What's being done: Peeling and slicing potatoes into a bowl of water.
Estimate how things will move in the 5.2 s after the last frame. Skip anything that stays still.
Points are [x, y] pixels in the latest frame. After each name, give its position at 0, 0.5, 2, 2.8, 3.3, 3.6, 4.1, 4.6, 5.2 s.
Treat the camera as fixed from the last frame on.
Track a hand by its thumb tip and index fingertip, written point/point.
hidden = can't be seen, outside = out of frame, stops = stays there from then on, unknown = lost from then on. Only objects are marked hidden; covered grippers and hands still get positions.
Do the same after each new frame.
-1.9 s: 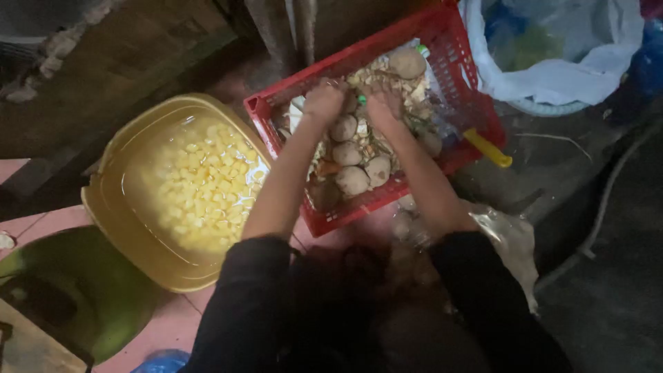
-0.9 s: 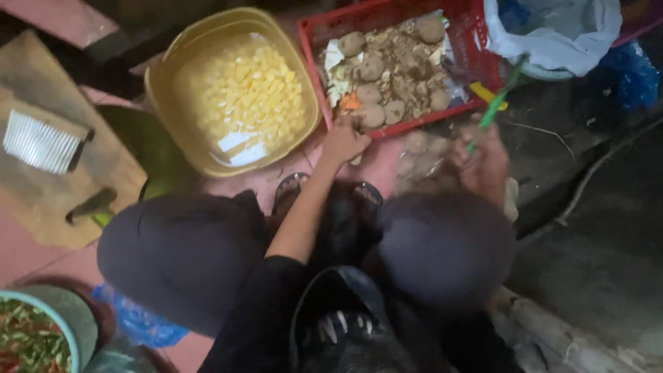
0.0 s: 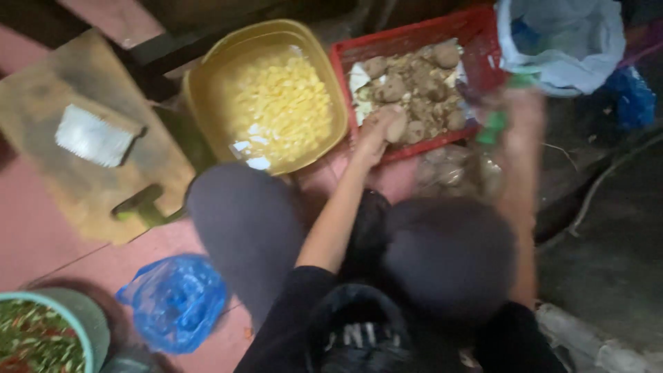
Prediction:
green vegetable peeler: [502, 112] [410, 127] [408, 114] [411, 103] [411, 100] [414, 107] [414, 108] [405, 117] [438, 111]
potato: [395, 124] [381, 111] [384, 104] [385, 112] [384, 114] [389, 120] [385, 122] [381, 119] [380, 119]
left hand: [401, 116]/[399, 114] [370, 99]/[385, 103] [370, 94]/[384, 97] [372, 97]/[384, 100] [371, 100]/[386, 98] [380, 103]/[392, 107] [380, 103]/[392, 108] [373, 104]/[386, 108] [371, 98]/[388, 106]
right hand: [516, 92]/[513, 86] [414, 137]/[422, 126] [407, 120]/[413, 111] [410, 106]/[414, 99] [409, 104]/[413, 98] [414, 110]/[418, 105] [411, 113]/[415, 107] [404, 120]/[408, 113] [437, 113]/[442, 108]

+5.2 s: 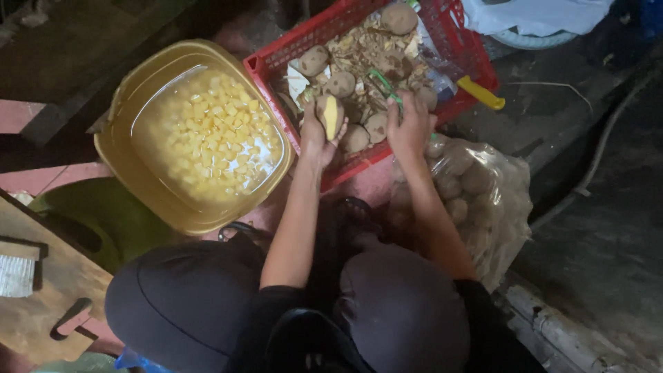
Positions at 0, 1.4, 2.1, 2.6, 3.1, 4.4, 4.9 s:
green vegetable peeler: [392, 95] [386, 102] [374, 94] [367, 99] [360, 105] [363, 111] [378, 91]
potato: [329, 116] [336, 113] [334, 110] [339, 104] [335, 104] [337, 104] [355, 105]
left hand: [313, 95]/[335, 98] [314, 101]/[325, 105] [313, 92]/[334, 92] [332, 95]/[339, 95] [329, 100]/[332, 94] [321, 87]/[333, 86] [338, 91]/[347, 87]
right hand: [391, 99]/[396, 90] [382, 105]/[386, 99] [375, 106]/[380, 98] [373, 109]/[379, 99] [370, 110]/[374, 102] [365, 121]/[371, 110] [380, 100]/[385, 95]

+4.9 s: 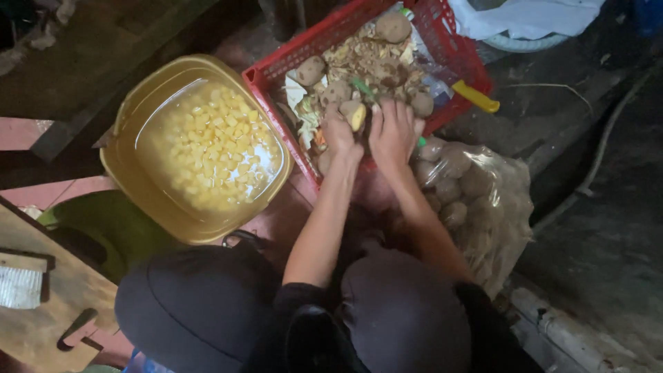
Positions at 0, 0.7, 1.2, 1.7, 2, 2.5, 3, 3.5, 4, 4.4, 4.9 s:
green vegetable peeler: [373, 99] [362, 99] [369, 115] [382, 104] [363, 113] [361, 119] [369, 96] [367, 115] [374, 122] [370, 99] [365, 123]
potato: [352, 114] [343, 111] [343, 111] [347, 111] [342, 112] [339, 107] [350, 113] [347, 119] [339, 107] [354, 118] [341, 107]
left hand: [335, 100]/[344, 96] [326, 97]/[338, 96] [322, 89]/[341, 90] [331, 97]/[341, 93] [319, 94]/[330, 94] [318, 91]/[332, 91] [336, 99]/[346, 98] [327, 99]/[337, 100] [322, 94]/[339, 91] [338, 98]/[350, 103] [328, 94]/[342, 94]
right hand: [375, 108]/[380, 103] [364, 109]/[370, 96] [368, 123]/[374, 114] [378, 108]/[382, 100] [366, 125]/[371, 112] [368, 133]/[373, 112] [371, 106]/[374, 91] [368, 121]/[373, 109] [375, 127]/[382, 118] [373, 107]/[379, 97] [366, 130]/[373, 118]

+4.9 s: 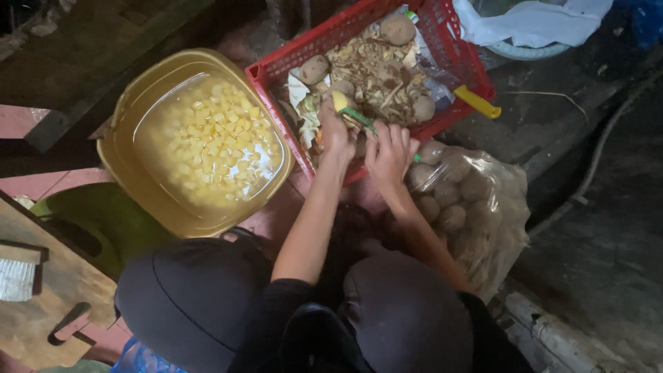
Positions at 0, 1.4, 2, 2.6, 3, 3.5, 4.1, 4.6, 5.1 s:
green vegetable peeler: [368, 125] [370, 95] [391, 97] [374, 112] [364, 97] [362, 123] [377, 104] [399, 101] [359, 106]
left hand: [331, 96]/[344, 96] [333, 98]/[347, 101] [336, 103]/[344, 104] [314, 91]/[340, 89] [324, 102]/[339, 101] [323, 99]/[343, 100] [337, 101]/[346, 102] [332, 102]/[344, 100] [318, 102]/[335, 97]
right hand: [369, 132]/[376, 121] [375, 108]/[381, 98] [389, 115]/[394, 101] [381, 131]/[385, 114] [370, 116]/[372, 95] [368, 138]/[370, 117] [383, 119]/[385, 104] [398, 120]/[404, 100] [363, 118]/[363, 110]

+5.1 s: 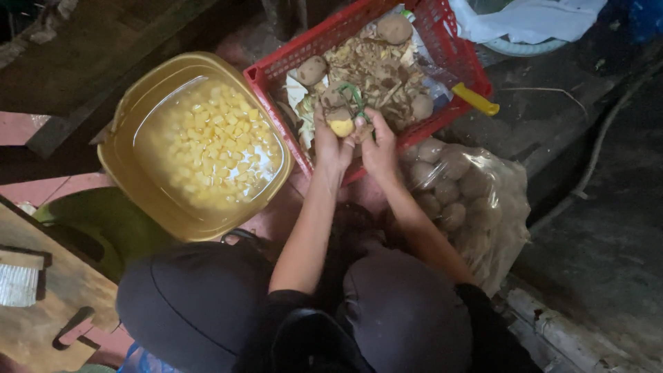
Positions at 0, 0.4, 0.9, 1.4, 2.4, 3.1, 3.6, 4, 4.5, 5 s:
green vegetable peeler: [358, 106] [377, 119] [360, 110] [378, 92] [374, 117] [389, 106] [365, 100] [401, 102] [365, 105] [376, 113]
potato: [339, 119] [331, 104] [334, 104] [348, 118] [337, 109] [345, 115] [346, 122] [341, 118] [343, 116] [335, 118]
left hand: [318, 103]/[335, 97] [307, 91]/[334, 89] [311, 87]/[322, 94] [329, 97]/[348, 97] [316, 93]/[338, 91] [327, 99]/[353, 97] [335, 107]/[352, 110] [322, 100]/[345, 105] [327, 109]/[330, 107] [311, 107]/[329, 107]
right hand: [363, 118]/[363, 110] [381, 131]/[385, 117] [364, 124]/[368, 110] [378, 108]/[382, 96] [374, 126]/[380, 114] [385, 116]/[391, 105] [372, 111]/[376, 101] [397, 109]/[403, 100] [369, 111]/[373, 103] [375, 119]/[380, 112]

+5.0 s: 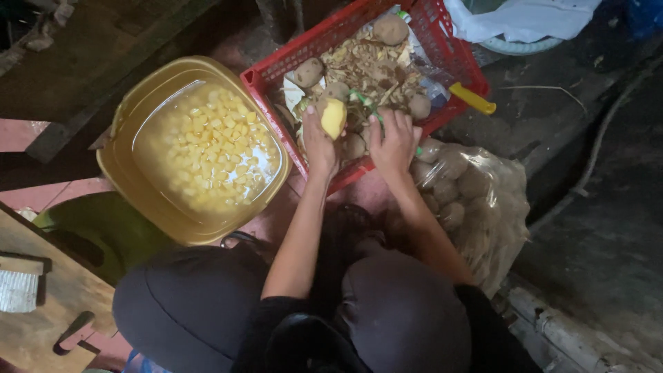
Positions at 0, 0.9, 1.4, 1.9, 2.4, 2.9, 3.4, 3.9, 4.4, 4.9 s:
green vegetable peeler: [374, 112] [368, 116] [358, 121] [409, 113] [357, 129] [344, 124] [362, 123] [351, 100] [347, 127] [367, 104]
left hand: [309, 107]/[327, 107] [331, 107]/[331, 108] [327, 106]/[314, 107] [304, 102]/[326, 92] [303, 101]/[325, 95] [304, 106]/[325, 107] [300, 99]/[329, 98] [309, 106]/[328, 101] [301, 105]/[323, 105] [312, 105]/[334, 108]
right hand: [373, 118]/[378, 111] [347, 119]/[365, 109] [340, 130]/[341, 124] [383, 116]/[414, 94] [360, 136]/[366, 125] [348, 133]/[353, 122] [366, 128]/[372, 121] [355, 107]/[358, 97] [350, 134]/[355, 126] [370, 114]/[374, 104]

